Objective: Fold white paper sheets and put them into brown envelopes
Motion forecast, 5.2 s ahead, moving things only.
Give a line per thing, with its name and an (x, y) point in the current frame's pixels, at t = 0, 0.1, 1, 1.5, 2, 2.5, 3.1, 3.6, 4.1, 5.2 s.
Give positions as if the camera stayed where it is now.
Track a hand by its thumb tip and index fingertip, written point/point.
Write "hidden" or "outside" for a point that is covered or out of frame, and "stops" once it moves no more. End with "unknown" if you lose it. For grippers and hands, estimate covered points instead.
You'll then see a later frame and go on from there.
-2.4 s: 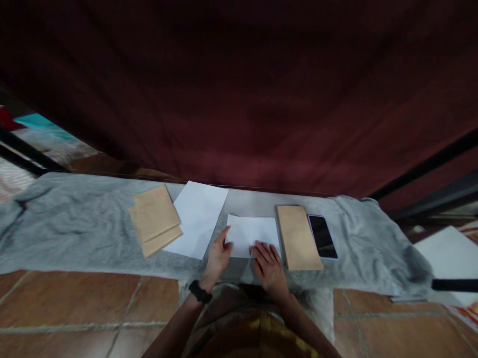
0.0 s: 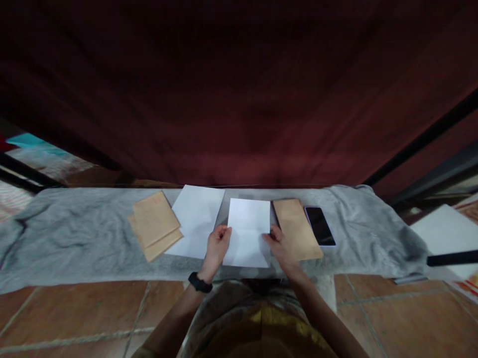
left hand: (230, 229)/(230, 234) (232, 232)/(232, 236) (240, 237)/(243, 232) (234, 246)/(240, 236) (247, 243)/(252, 234) (247, 241)/(251, 234) (257, 229)/(260, 217) (236, 232)/(234, 218) (242, 246)/(247, 237) (239, 227)/(237, 224)
right hand: (263, 234)/(262, 228) (265, 235)/(264, 227) (256, 248)/(250, 237) (266, 243)/(260, 233) (259, 245)/(252, 234) (265, 245)/(260, 235) (267, 244)/(262, 233) (267, 245)/(263, 233) (260, 248)/(255, 236) (261, 248)/(257, 235)

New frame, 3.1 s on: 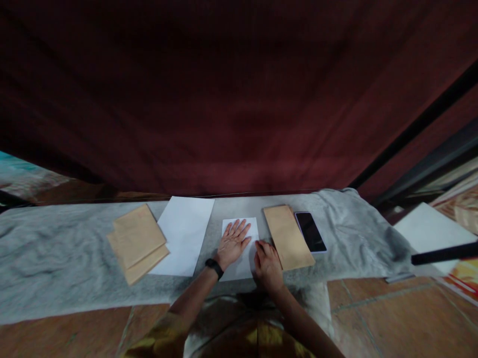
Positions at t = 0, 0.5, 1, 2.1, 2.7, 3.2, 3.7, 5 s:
left hand: (249, 240)/(251, 227) (227, 244)/(224, 230) (233, 260)/(239, 249) (230, 240)/(227, 236) (223, 244)/(220, 245) (222, 248)/(227, 249) (251, 248)/(257, 237) (222, 246)/(222, 249)
right hand: (259, 256)/(254, 244) (259, 256)/(254, 244) (252, 260)/(246, 247) (253, 260)/(248, 246) (262, 249)/(264, 235) (264, 253)/(257, 245) (264, 278)/(249, 259) (255, 241)/(258, 230)

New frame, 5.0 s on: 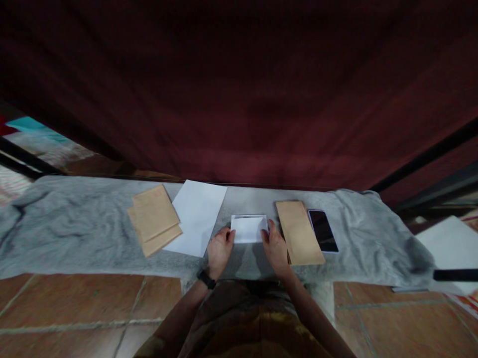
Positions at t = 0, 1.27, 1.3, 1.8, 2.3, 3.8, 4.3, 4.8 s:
left hand: (233, 232)/(231, 236) (236, 229)/(233, 225) (237, 229)/(236, 225) (247, 237)/(243, 221) (245, 235)/(238, 220) (253, 248)/(257, 255) (255, 245)/(252, 229) (249, 241)/(242, 224)
right hand: (265, 232)/(269, 222) (251, 238)/(254, 223) (251, 238)/(254, 223) (254, 238)/(258, 223) (264, 237)/(268, 223) (264, 236)/(265, 227) (261, 238)/(259, 228) (254, 244)/(258, 228)

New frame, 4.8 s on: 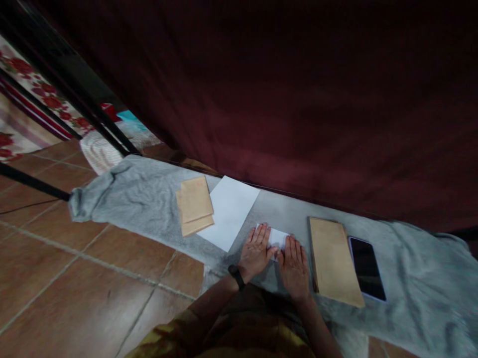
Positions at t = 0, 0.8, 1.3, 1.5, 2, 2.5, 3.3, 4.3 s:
folded white paper sheet: (271, 244) (275, 247) (271, 245) (270, 244) (274, 246) (275, 243) (281, 248) (279, 247)
left hand: (276, 250)/(270, 230) (278, 247)/(271, 229) (296, 257)/(298, 240) (296, 256)/(297, 238) (271, 241)/(270, 226) (269, 233)/(270, 228) (268, 257)/(278, 254) (272, 233)/(275, 231)
right hand: (280, 255)/(288, 239) (280, 282)/(281, 264) (278, 286)/(281, 269) (279, 287)/(282, 267) (287, 285)/(283, 269) (288, 282)/(286, 264) (291, 270)/(292, 252) (286, 255)/(295, 241)

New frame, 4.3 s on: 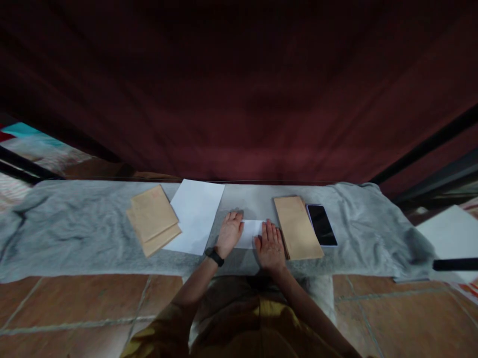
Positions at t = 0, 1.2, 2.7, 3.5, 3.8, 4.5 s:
brown paper envelope: (155, 213) (155, 213) (157, 219) (219, 239) (230, 244) (241, 248)
left hand: (242, 223)/(245, 220) (240, 231)/(240, 228) (167, 245)/(173, 239) (247, 266)/(250, 248) (244, 273)/(251, 232) (254, 262)/(260, 231)
right hand: (258, 239)/(263, 224) (268, 236)/(263, 229) (266, 243)/(264, 234) (247, 255)/(240, 247) (256, 253)/(250, 249) (275, 241)/(274, 237)

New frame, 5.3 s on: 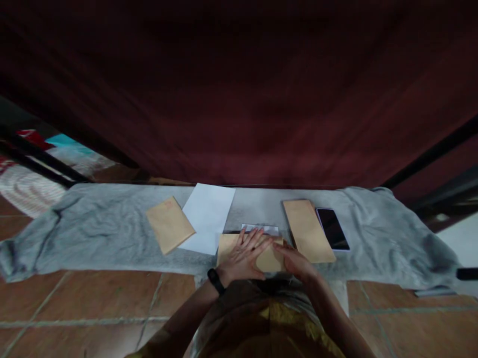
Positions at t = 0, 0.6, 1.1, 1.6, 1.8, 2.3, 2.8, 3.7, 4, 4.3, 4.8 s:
folded white paper sheet: (261, 231) (261, 231) (261, 231) (261, 231) (266, 240) (261, 240) (258, 240) (263, 237) (266, 242) (268, 240) (271, 231)
brown paper envelope: (252, 253) (264, 262) (275, 285) (246, 259) (230, 248) (223, 249) (220, 250) (219, 253) (220, 253) (222, 250) (245, 245)
left hand: (265, 278)/(271, 240) (253, 276)/(260, 242) (259, 287)/(273, 269) (241, 271)/(250, 246) (221, 261)/(223, 234) (213, 266)/(212, 236) (211, 267)/(209, 239) (212, 269)/(208, 238) (213, 269)/(209, 238) (216, 266)/(211, 235) (239, 261)/(235, 228)
right hand: (274, 243)/(267, 245) (292, 255)/(287, 262) unknown

